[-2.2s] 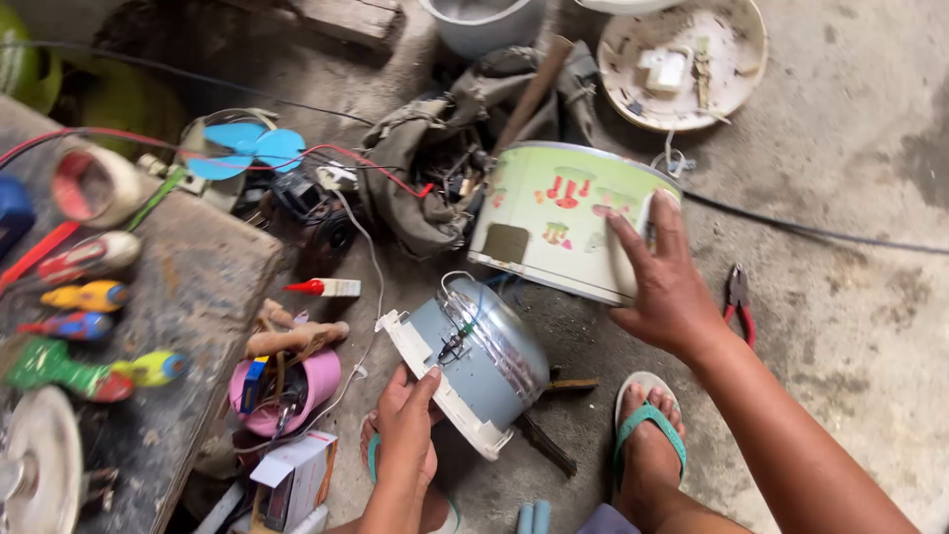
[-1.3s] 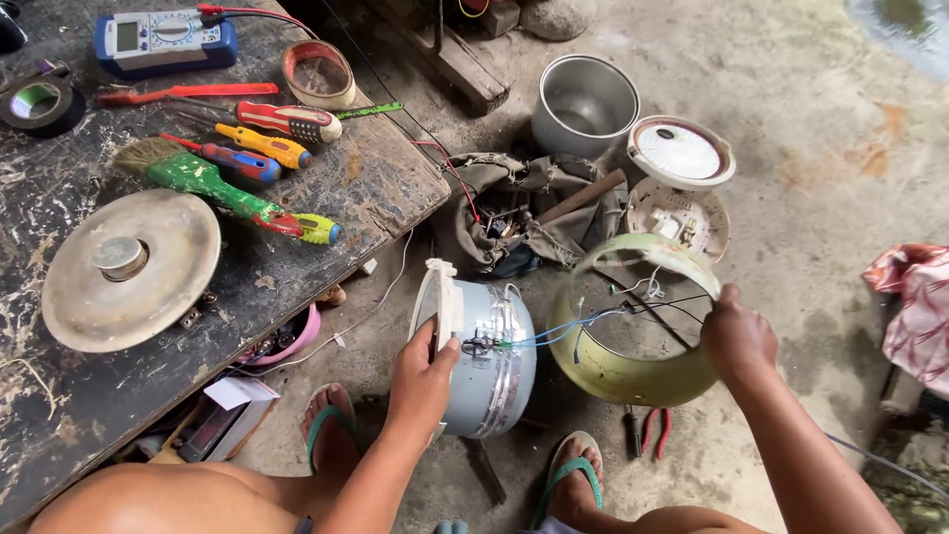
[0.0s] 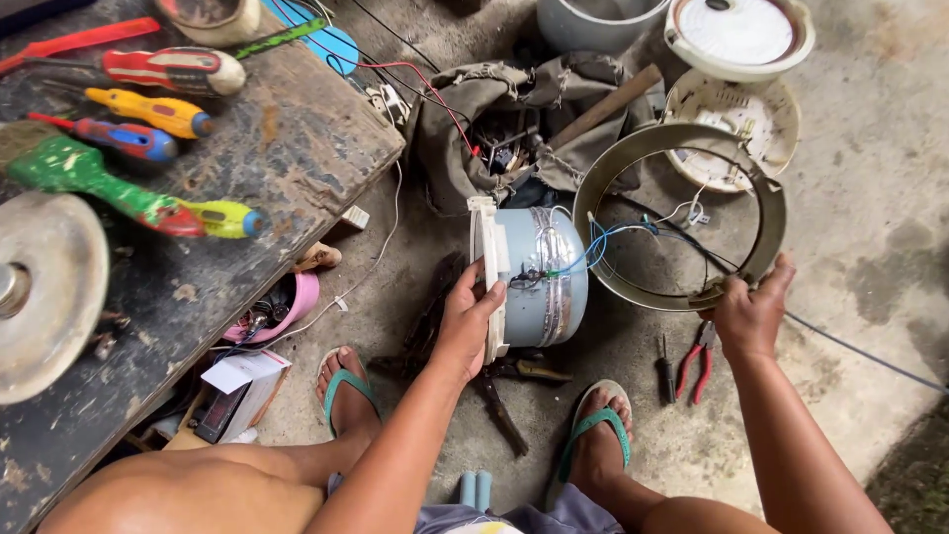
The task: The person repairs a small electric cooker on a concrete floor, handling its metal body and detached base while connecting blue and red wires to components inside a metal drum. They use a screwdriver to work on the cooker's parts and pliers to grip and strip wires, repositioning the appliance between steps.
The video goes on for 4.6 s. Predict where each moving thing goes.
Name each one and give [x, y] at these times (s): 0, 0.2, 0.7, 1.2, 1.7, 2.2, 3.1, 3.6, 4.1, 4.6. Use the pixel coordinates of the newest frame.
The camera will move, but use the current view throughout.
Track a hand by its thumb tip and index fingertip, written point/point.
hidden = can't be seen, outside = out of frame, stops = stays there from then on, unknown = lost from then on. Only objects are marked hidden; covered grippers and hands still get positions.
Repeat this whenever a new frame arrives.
pale green cylindrical cooker shell: [679, 217] [695, 216] [718, 211] [774, 214] stops
blue-gray cooker body with white rim: [528, 277] [544, 258] [572, 249] [596, 255] [617, 263] [658, 254] [730, 256] stops
blue wire bundle with connectors: [601, 242] [601, 242] [601, 242] [601, 242] [699, 229] [739, 234] [754, 242] [732, 247] [731, 261] [741, 261]
left hand: [505, 286]/[500, 256] [513, 271]/[506, 244] [516, 262]/[514, 240] [534, 281]/[541, 226] [566, 302]/[570, 262] [640, 295]/[645, 240] [730, 249]/[715, 253] [693, 244]/[697, 255] [682, 269]/[685, 264] [706, 261]/[703, 254]
right hand: [737, 277]/[768, 247] [743, 280]/[769, 265] [730, 307]/[760, 291] [750, 292]/[762, 273] [716, 228]/[724, 231] [743, 253]/[760, 255] [762, 269]/[775, 254] [751, 267]/[765, 264] [751, 269]/[783, 260] [755, 277]/[775, 252]

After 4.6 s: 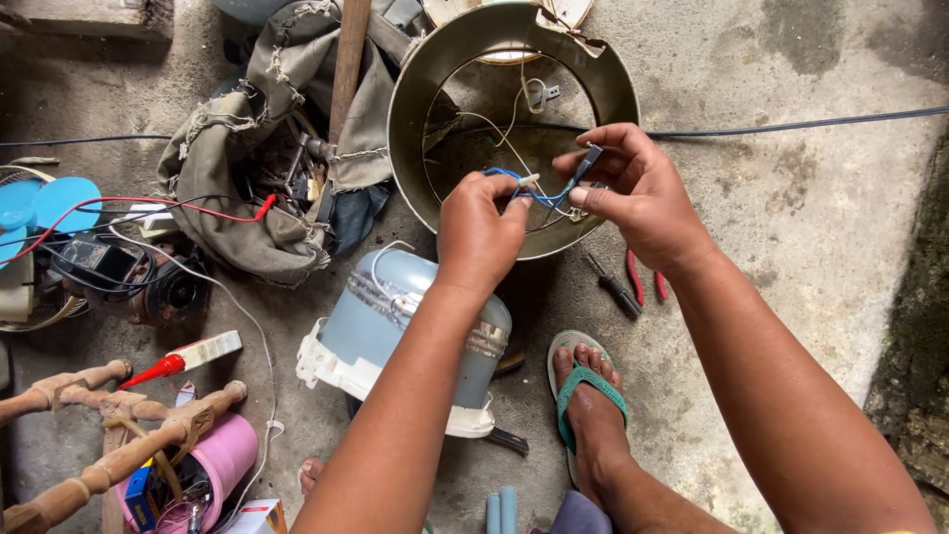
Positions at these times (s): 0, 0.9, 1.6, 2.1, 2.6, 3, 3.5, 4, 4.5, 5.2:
blue wire bundle with connectors: [540, 194] [506, 204] [504, 266] [496, 257] [499, 255] [501, 247] [513, 233] stops
left hand: [526, 199]/[522, 189] [523, 230]/[523, 236] [489, 288]/[491, 286] [481, 284]/[493, 268] [480, 275]/[492, 261] [476, 262]/[488, 252] [506, 253]/[492, 225] [537, 245]/[527, 237] [523, 235]/[519, 241] [525, 246]/[522, 239]
right hand: [576, 191]/[584, 141] [523, 129]/[529, 127] [555, 112]/[551, 113] [548, 235]/[532, 189] [531, 250]/[525, 239] [538, 244]/[533, 234] [536, 241]/[546, 232] [535, 248]/[544, 236] [536, 251]/[538, 233] [537, 251]/[534, 236]

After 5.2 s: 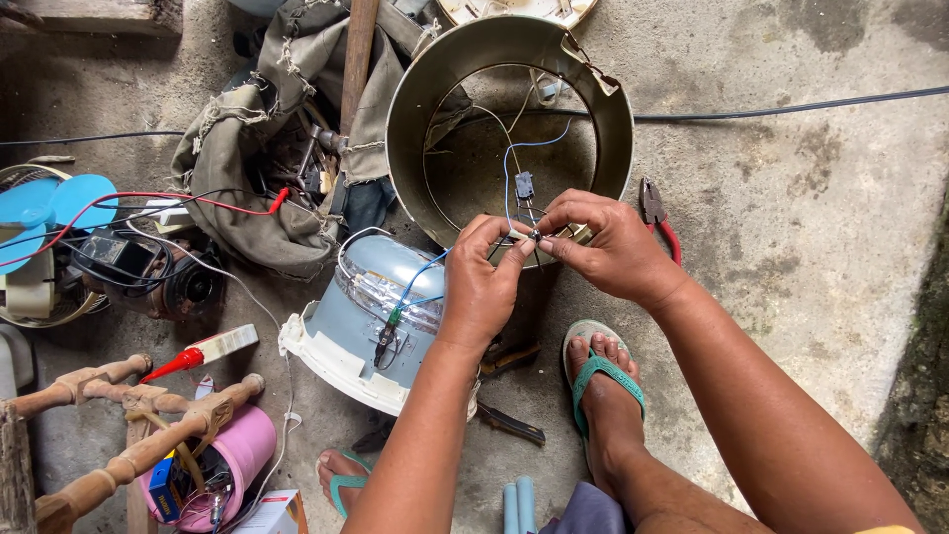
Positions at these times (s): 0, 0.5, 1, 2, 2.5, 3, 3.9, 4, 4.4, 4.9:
red-handled pliers: [658, 223] [658, 223] [658, 223] [658, 223] [658, 223] [625, 241] [521, 255] [524, 254] [524, 251] [537, 255]
right hand: [542, 246]/[539, 232] [545, 253]/[546, 241] [543, 248]/[546, 238] [597, 211]/[591, 191] [635, 274]/[674, 265] [641, 256]/[661, 237] [598, 289]/[603, 262] [596, 289]/[602, 260] [600, 289]/[603, 262] [594, 291]/[605, 275]

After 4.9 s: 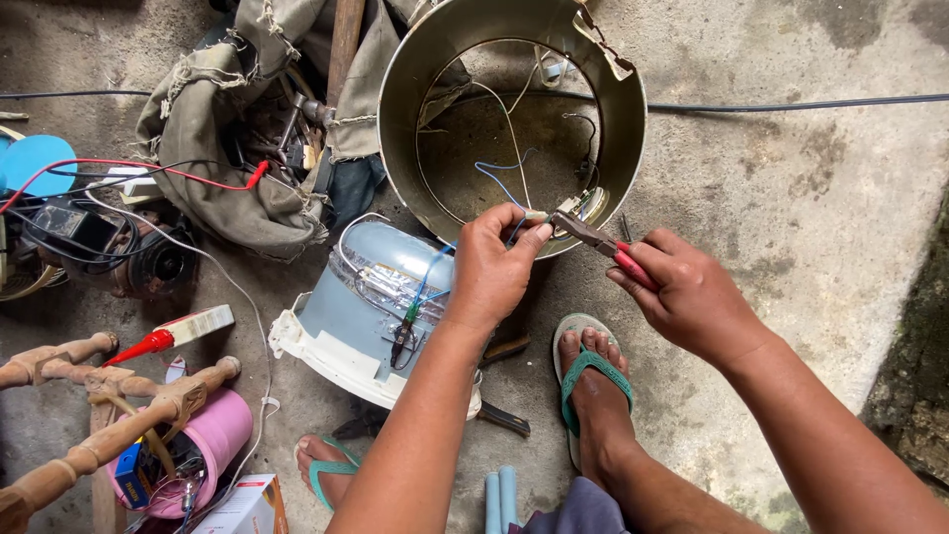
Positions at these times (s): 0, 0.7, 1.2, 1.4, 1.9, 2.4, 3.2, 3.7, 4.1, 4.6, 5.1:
red-handled pliers: [608, 249] [595, 260] [580, 266] [577, 272] [584, 257] [594, 267] [616, 276] [621, 244] [612, 245] [624, 247] [620, 246]
blue wire bundle with connectors: [529, 215] [519, 220] [515, 220] [515, 226] [522, 224] [522, 219] [563, 215] stops
left hand: [547, 228]/[543, 225] [533, 234]/[531, 233] [524, 234]/[514, 233] [520, 241]/[514, 242] [535, 242]/[538, 233] [546, 235]/[534, 237] [562, 196]/[573, 195] [557, 186]/[559, 189] [553, 188]/[555, 195] [570, 206]/[576, 191] [561, 211]/[568, 203]
right hand: [610, 280]/[620, 263] [615, 277]/[625, 278] [590, 287]/[603, 294] [592, 288]/[602, 289] [578, 289]/[590, 302] [595, 304]/[597, 282] [612, 293]/[604, 321] [608, 284]/[615, 269] [608, 281]/[618, 268] [617, 277]/[625, 271] [615, 270]/[625, 259]

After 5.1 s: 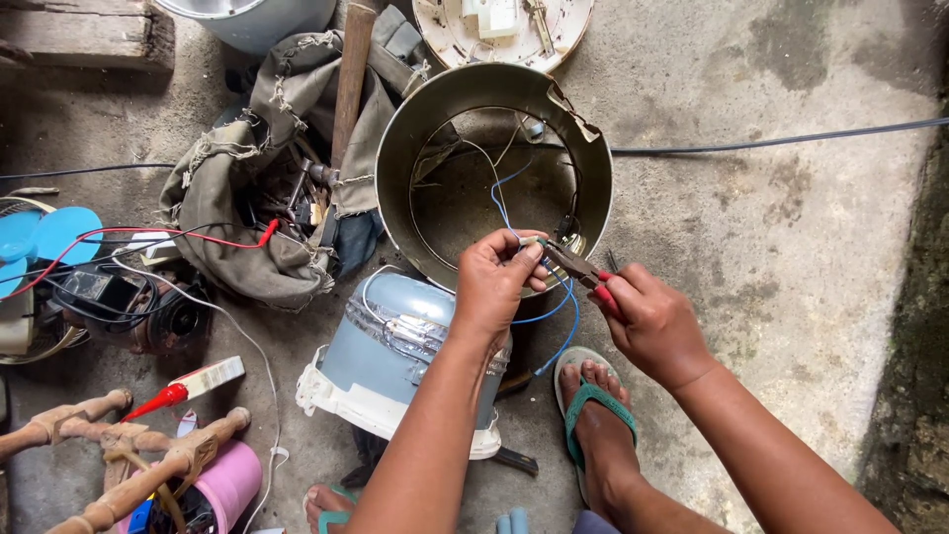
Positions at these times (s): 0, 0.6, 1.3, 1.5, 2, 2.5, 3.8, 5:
red-handled pliers: [587, 276] [591, 287] [586, 296] [592, 288] [592, 311] [594, 355] [684, 330] [640, 352]
blue wire bundle with connectors: [537, 249] [539, 252] [538, 253] [536, 253] [544, 269] [490, 241] [465, 257] [259, 311]
left hand: [540, 246]/[546, 239] [534, 235]/[542, 237] [530, 236]/[535, 235] [530, 238]/[535, 243] [537, 242]/[544, 244] [476, 212]/[482, 214] [442, 348]/[411, 263] [275, 374]/[278, 354]
right hand: [595, 297]/[603, 286] [604, 322]/[604, 307] [583, 334]/[589, 328] [602, 313]/[618, 308] [593, 338]/[597, 366] [596, 372]/[610, 388] [636, 319]/[629, 273] [672, 328]/[680, 299]

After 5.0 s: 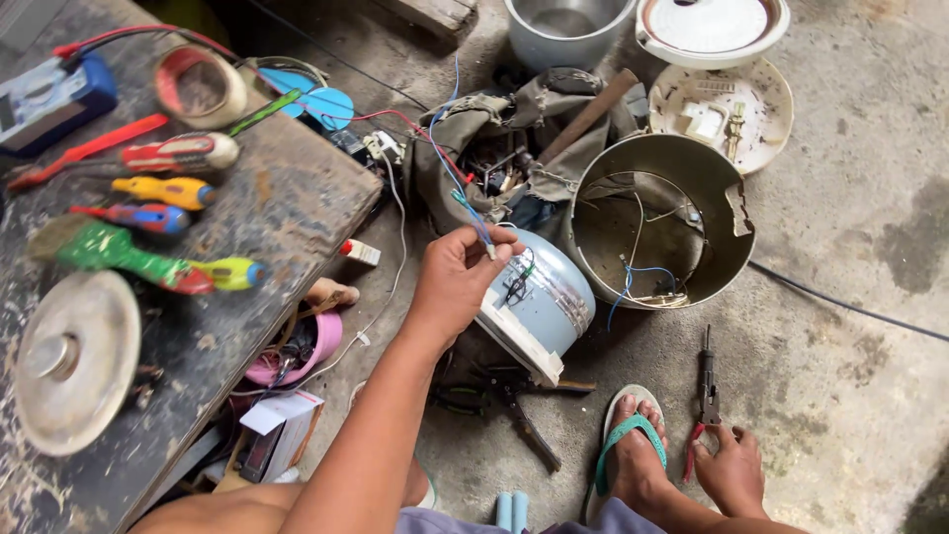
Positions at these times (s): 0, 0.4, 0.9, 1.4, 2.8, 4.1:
blue-gray cooker body with white rim: [532, 303] [532, 303] [532, 303] [511, 300] [474, 281] [497, 273]
red and white screwdriver: [178, 153] [178, 153] [178, 153] [178, 153] [178, 153] [239, 293]
blue wire bundle with connectors: [474, 220] [464, 218] [571, 249] stops
left hand: [510, 249]/[514, 241] [497, 242]/[503, 232] [505, 301]/[427, 285] [502, 301]/[498, 294] [495, 248]/[474, 215] [535, 235]/[520, 204]
right hand: [695, 447]/[711, 427] [698, 439]/[709, 425] [728, 390]/[756, 396] [717, 381]/[736, 381] [769, 236]/[753, 214] [476, 175]/[479, 122]

